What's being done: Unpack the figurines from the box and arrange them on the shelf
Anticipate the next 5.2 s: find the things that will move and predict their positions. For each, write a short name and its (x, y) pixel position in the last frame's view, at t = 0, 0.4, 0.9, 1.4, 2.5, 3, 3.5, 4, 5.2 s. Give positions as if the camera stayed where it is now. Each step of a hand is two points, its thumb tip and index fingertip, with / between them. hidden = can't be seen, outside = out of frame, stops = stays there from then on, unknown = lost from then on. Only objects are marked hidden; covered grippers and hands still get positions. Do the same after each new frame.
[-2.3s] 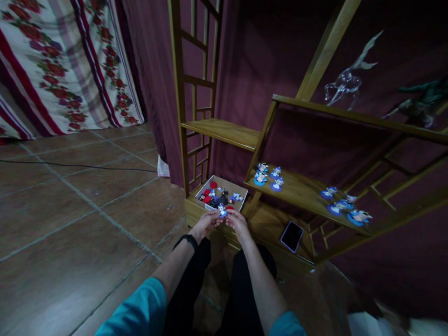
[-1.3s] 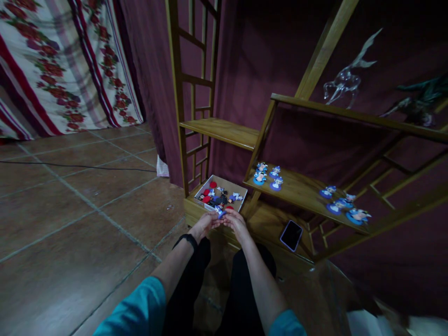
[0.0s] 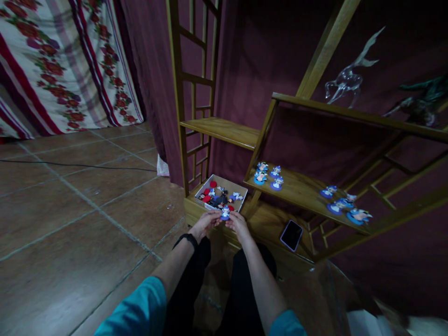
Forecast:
left hand: (222, 215)/(222, 214) (223, 216)/(223, 213) (223, 218)/(223, 212) (223, 217)/(223, 212) (229, 224)/(228, 214) (221, 223)/(228, 211) (221, 223)/(228, 212) (226, 225)/(227, 217) (225, 223)/(225, 222)

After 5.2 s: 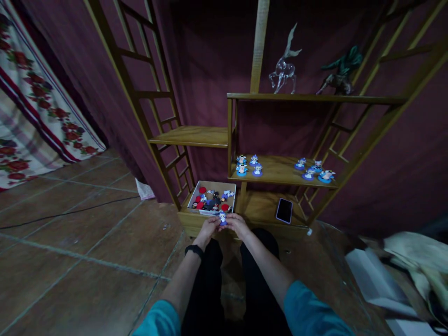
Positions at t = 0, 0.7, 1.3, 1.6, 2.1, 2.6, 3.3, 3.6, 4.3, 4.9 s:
white and purple figurine on a purple base: (223, 219) (231, 219) (227, 216) (223, 217) (227, 213) stops
right hand: (225, 220)/(226, 218) (234, 220)/(235, 218) (230, 218)/(231, 216) (227, 219)/(227, 217) (230, 218)/(230, 214) (231, 217)/(230, 214) (230, 217)/(229, 214) (230, 219)/(230, 214) (230, 218)/(230, 214) (231, 215)/(231, 214)

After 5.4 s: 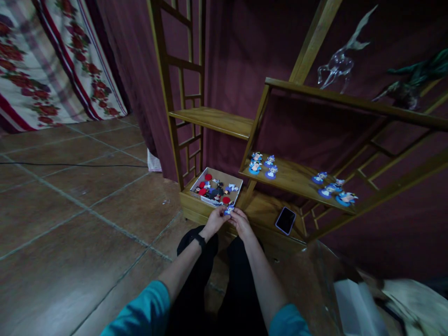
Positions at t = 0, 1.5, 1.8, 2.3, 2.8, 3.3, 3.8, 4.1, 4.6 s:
white and purple figurine on a purple base: (230, 210) (231, 210) (230, 210) (229, 208) (230, 207) (240, 210) (300, 181) (296, 175) (290, 176)
right hand: (231, 212)/(230, 209) (233, 215)/(232, 209) (232, 216)/(232, 209) (233, 215)/(232, 209) (233, 212)/(232, 209) (240, 212)/(240, 209) (301, 184)/(301, 180) (294, 176)/(296, 173) (289, 179)/(290, 174)

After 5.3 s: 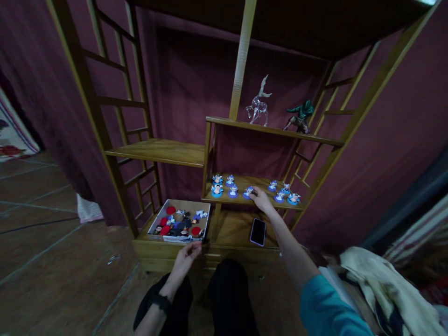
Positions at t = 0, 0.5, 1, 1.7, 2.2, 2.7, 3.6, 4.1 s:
left hand: (202, 248)/(202, 244) (202, 249)/(202, 244) (203, 249)/(203, 244) (202, 249)/(202, 245) (199, 249)/(200, 244) (197, 250)/(197, 246) (172, 243)/(173, 241) (166, 216)/(166, 212)
right hand: (249, 194)/(247, 190) (248, 194)/(247, 189) (249, 191)/(249, 188) (249, 191)/(247, 188) (255, 187)/(252, 185) (260, 188)/(255, 186) (225, 232)/(219, 234) (192, 224)/(187, 223)

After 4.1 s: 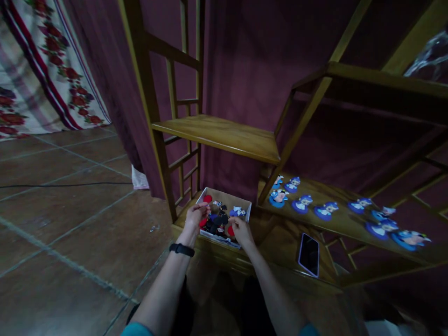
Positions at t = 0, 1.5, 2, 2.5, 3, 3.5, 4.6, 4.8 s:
black figurine on a dark gray base: (218, 221) (214, 209) (220, 210) (229, 208) (229, 209) (228, 209) stops
left hand: (207, 208)/(207, 204) (208, 205)/(207, 202) (215, 208)/(214, 205) (223, 211)/(222, 208) (226, 211)/(224, 208) (225, 210)/(223, 209) stops
right hand: (234, 224)/(227, 221) (224, 228)/(217, 228) (222, 223)/(223, 219) (231, 207)/(233, 203) (228, 210)/(229, 205) (229, 211)/(227, 205) stops

